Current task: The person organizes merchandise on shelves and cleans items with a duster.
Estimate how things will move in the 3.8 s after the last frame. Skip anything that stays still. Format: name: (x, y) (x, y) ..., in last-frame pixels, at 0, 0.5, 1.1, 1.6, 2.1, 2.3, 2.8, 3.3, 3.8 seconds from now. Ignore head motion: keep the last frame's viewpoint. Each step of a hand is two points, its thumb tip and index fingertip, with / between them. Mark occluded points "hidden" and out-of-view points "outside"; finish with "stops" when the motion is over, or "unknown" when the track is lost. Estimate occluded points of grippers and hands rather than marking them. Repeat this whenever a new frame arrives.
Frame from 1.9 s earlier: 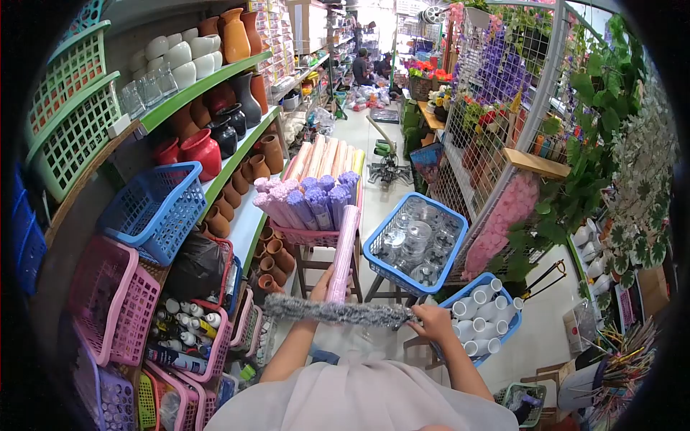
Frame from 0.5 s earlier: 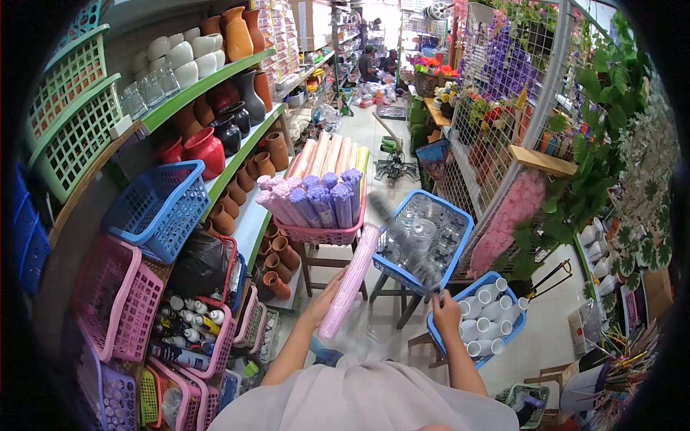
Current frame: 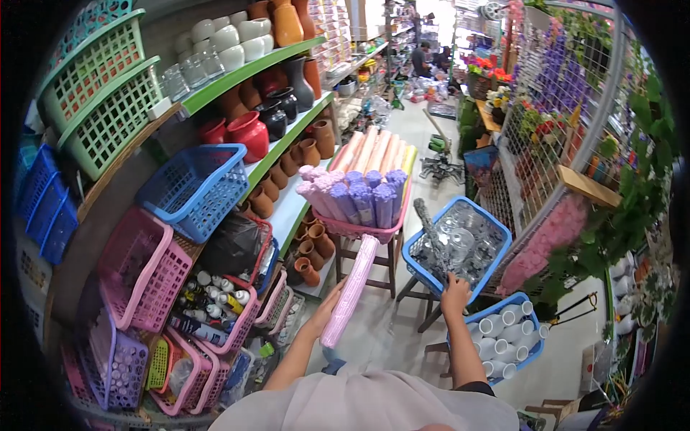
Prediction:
pink pipe cleaner bundle: (351, 291) (306, 294) (181, 345) (100, 345) (84, 322) (104, 331) (100, 351) (102, 347) (105, 344)
left hand: (340, 292)/(347, 281) (297, 302)/(297, 286) (161, 386)/(147, 370) (106, 399)/(102, 396) stops
right hand: (446, 291)/(450, 275) (357, 302)/(359, 296) (213, 388)/(207, 367) (125, 376)/(126, 357) (86, 333)/(87, 308) (98, 337)/(97, 314) (108, 369)/(105, 343) (103, 361)/(106, 341) (105, 360)/(105, 346)

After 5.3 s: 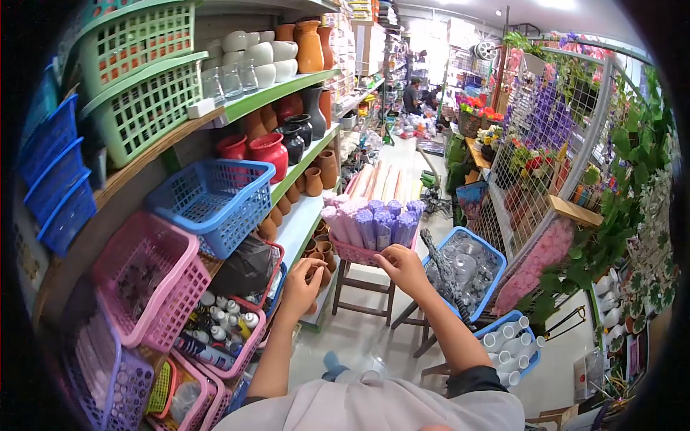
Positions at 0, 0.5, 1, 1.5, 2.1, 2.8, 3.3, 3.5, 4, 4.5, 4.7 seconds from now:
gray fluffy duster: (445, 272) (445, 272) (445, 272) (445, 272) (445, 272) (445, 272) (446, 272) (462, 261) (432, 295) (400, 332) (453, 282)
pink pipe cleaner bundle: hidden hidden (331, 207) (327, 187) (306, 163) (425, 264) (426, 287) (425, 287) (425, 291) (421, 292) (421, 301)
left hand: (321, 270)/(322, 266) (310, 212)/(312, 204) (330, 217)/(335, 206) (326, 183)/(324, 175) (282, 161)/(281, 142) (437, 282)/(431, 268) (429, 301)/(421, 283) (429, 298)/(421, 283) (417, 290)/(426, 294) (408, 293)/(421, 308) (413, 296)/(424, 307)
right hand: (377, 257)/(383, 260) (353, 218)/(357, 197) (351, 215)/(357, 195) (350, 213)/(357, 194) (346, 211)/(361, 179) (440, 306)/(440, 296) (454, 303)/(462, 300) (463, 306)/(469, 301) (459, 349)/(462, 341) (453, 352)/(459, 340) (465, 338)/(473, 332)

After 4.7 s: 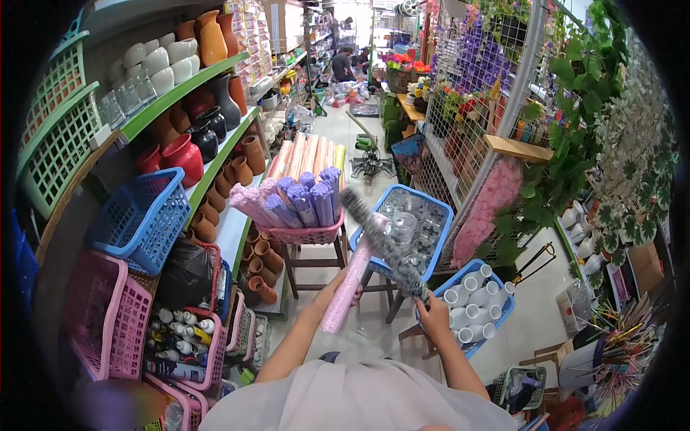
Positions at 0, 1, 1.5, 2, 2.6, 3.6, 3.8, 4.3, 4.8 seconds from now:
gray fluffy duster: (386, 246) (341, 320) (381, 245) (352, 283) (377, 247) (361, 253) (399, 227) (373, 231) (378, 245)
pink pipe cleaner bundle: (354, 274) (349, 271) (344, 276) (339, 270) (337, 270) (338, 277) (331, 281) (299, 283) (274, 296)
left hand: (342, 270)/(359, 279) (333, 269)/(359, 284) (332, 268)/(355, 280) (328, 264)/(347, 274) (329, 268)/(350, 277) (332, 282)/(331, 266) (326, 286)/(325, 269) (296, 294)/(292, 280) (275, 315)/(267, 298)
right hand: (414, 304)/(423, 295) (405, 330)/(409, 318) (413, 303)/(420, 296) (407, 316)/(416, 306) (413, 305)/(422, 294) (405, 297)/(415, 290) (417, 272)/(428, 270) (396, 264)/(399, 254) (273, 294)/(275, 282)

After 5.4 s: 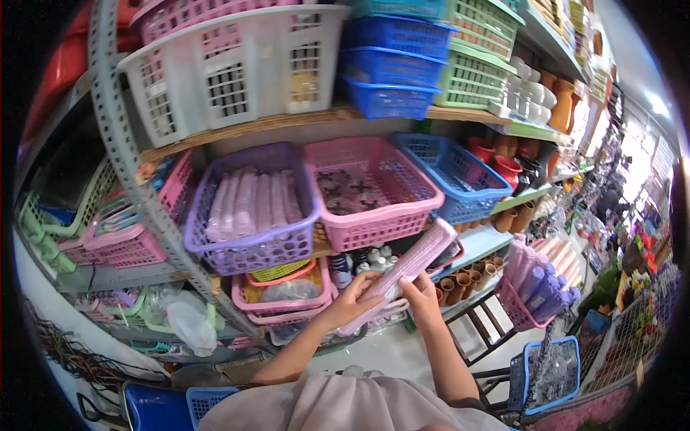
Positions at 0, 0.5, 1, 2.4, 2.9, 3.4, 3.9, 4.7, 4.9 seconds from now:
pink pipe cleaner bundle: (401, 276) (327, 210) (263, 187) (266, 205) stops
left hand: (381, 300)/(379, 275) (214, 237)/(212, 223) (229, 250)/(216, 244) stops
right hand: (401, 280)/(401, 266) (330, 175)/(317, 182) (245, 179)/(260, 174) (252, 195)/(265, 178) (247, 195)/(257, 182) (250, 195)/(260, 195) (247, 190)/(264, 184) (398, 250)/(402, 243) (477, 288)/(480, 284)

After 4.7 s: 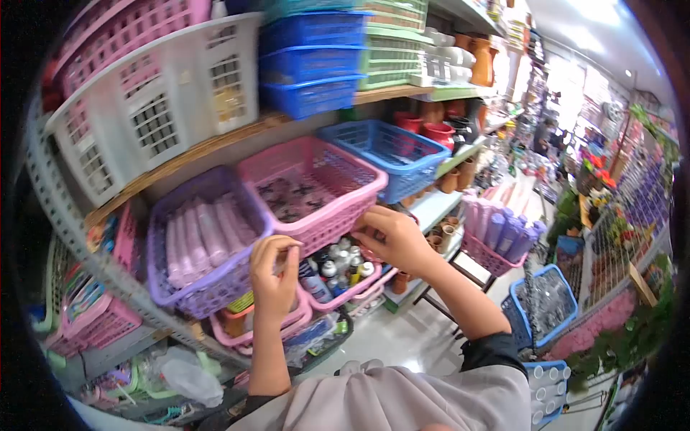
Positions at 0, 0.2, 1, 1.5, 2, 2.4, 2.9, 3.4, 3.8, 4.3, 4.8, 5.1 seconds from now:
gray fluffy duster: (533, 307) (533, 307) (533, 307) (533, 307) (533, 307) (533, 307) (533, 307) (533, 307) (533, 307) (530, 295) (548, 313) (536, 303)
pink pipe cleaner bundle: hidden hidden hidden (497, 203) (495, 207) (500, 191) (506, 146) (523, 176) (532, 238) (510, 272) (513, 278) (518, 285)
left hand: (295, 251)/(294, 248) (402, 247)/(399, 246) (503, 231)/(502, 230) (500, 205)/(500, 194) (497, 215)/(497, 205) (499, 191)/(501, 182) (504, 148)/(494, 127) (514, 154)/(515, 149) (533, 262)/(536, 252) (502, 264)/(510, 283) (508, 272)/(513, 285) (516, 278)/(521, 292)
right hand: (360, 238)/(362, 230) (446, 249)/(448, 245) (526, 257)/(525, 259) (520, 213)/(525, 210) (509, 216)/(520, 209) (510, 215)/(520, 208) (515, 209)/(524, 200) (528, 220)/(538, 208) (529, 283)/(529, 281) (528, 330)/(535, 329) (523, 349)/(527, 349) (524, 350)/(524, 349)

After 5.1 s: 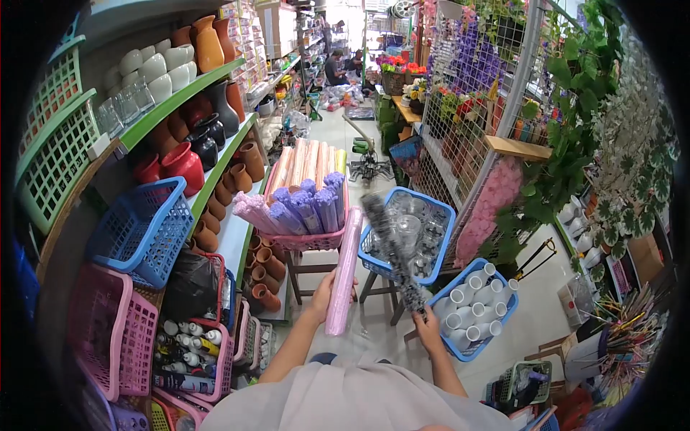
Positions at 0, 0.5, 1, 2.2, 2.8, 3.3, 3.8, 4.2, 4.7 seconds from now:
gray fluffy duster: (394, 253) (387, 250) (340, 326) (369, 265) (350, 311) (373, 254) (339, 323) (340, 327) (365, 269)
pink pipe cleaner bundle: (345, 272) (339, 287) (336, 275) (333, 285) (333, 278) (323, 285) (313, 278) (317, 278) (318, 287)
left hand: (334, 268)/(354, 275) (328, 277)/(341, 270) (320, 277)/(332, 268) (321, 286)/(335, 281) (320, 280)/(336, 287) (310, 277)/(331, 281) (296, 284)/(321, 290) (305, 285)/(325, 292) (305, 284)/(325, 290)
right hand: (414, 312)/(416, 307) (416, 308)/(425, 303) (400, 330)/(406, 317) (408, 313)/(418, 309) (406, 322)/(411, 310) (409, 311)/(417, 303) (399, 320)/(404, 309) (399, 326)/(406, 314) (404, 315)/(410, 307)

